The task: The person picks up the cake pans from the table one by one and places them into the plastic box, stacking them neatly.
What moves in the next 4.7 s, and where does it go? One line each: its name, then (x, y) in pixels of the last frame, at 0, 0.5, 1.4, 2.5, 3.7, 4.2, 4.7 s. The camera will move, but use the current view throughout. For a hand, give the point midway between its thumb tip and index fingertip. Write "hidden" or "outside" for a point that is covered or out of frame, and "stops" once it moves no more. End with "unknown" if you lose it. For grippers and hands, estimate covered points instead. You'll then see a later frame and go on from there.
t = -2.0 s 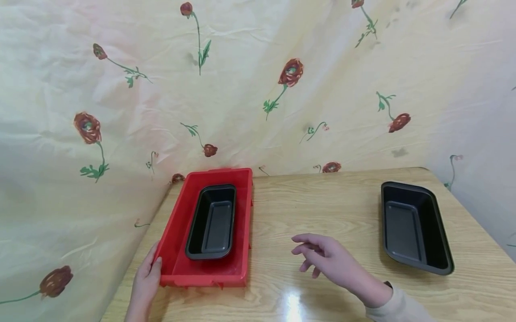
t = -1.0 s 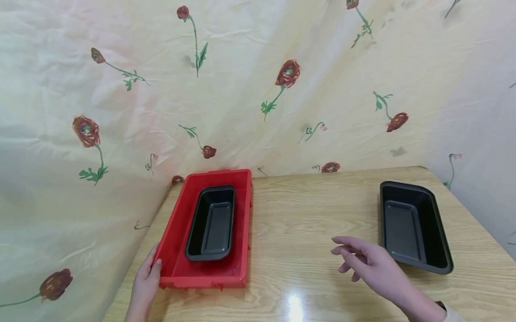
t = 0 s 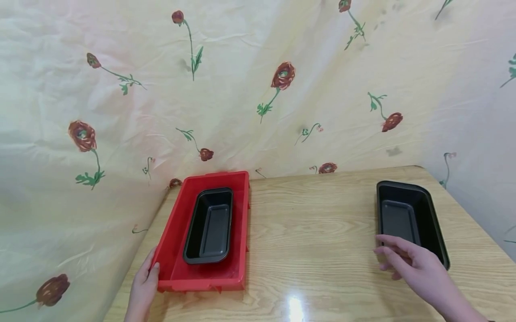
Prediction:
right hand: (389, 243) (408, 245) (457, 244) unknown

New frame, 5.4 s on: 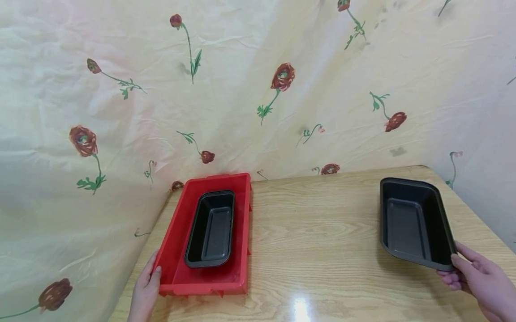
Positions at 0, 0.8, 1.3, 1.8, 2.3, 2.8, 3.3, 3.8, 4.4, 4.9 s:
black rectangular cake pan: (415, 223) (411, 219) (407, 217) (401, 215) (394, 213) (386, 212) (378, 212) (372, 211) (366, 209) (358, 208)
right hand: (465, 246) (461, 242) (456, 240) (448, 238) (433, 232) (427, 232) (420, 233) (413, 230) (406, 228) (400, 227)

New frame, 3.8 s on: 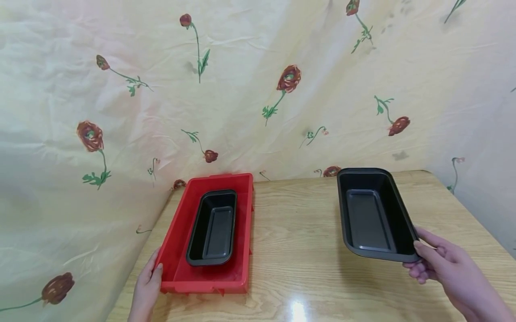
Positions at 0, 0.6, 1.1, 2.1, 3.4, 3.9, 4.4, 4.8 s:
black rectangular cake pan: (375, 214) (369, 212) (361, 211) (344, 210) (310, 207) (295, 209) (285, 207) (277, 208)
right hand: (416, 233) (409, 231) (403, 230) (388, 227) (351, 219) (334, 220) (321, 216) (313, 216)

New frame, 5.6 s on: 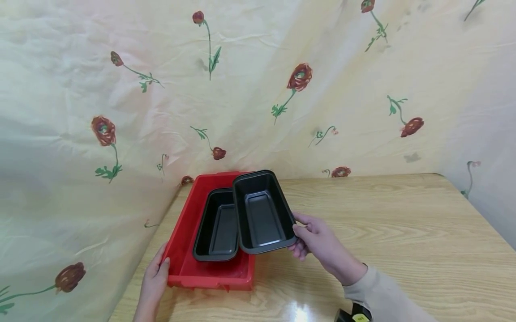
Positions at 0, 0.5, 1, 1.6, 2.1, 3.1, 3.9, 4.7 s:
black rectangular cake pan: (264, 211) (251, 215) (238, 218) (227, 219) (220, 220) stops
right hand: (297, 220) (284, 221) (270, 224) (258, 226) (246, 227) (240, 230) (241, 229) (244, 243)

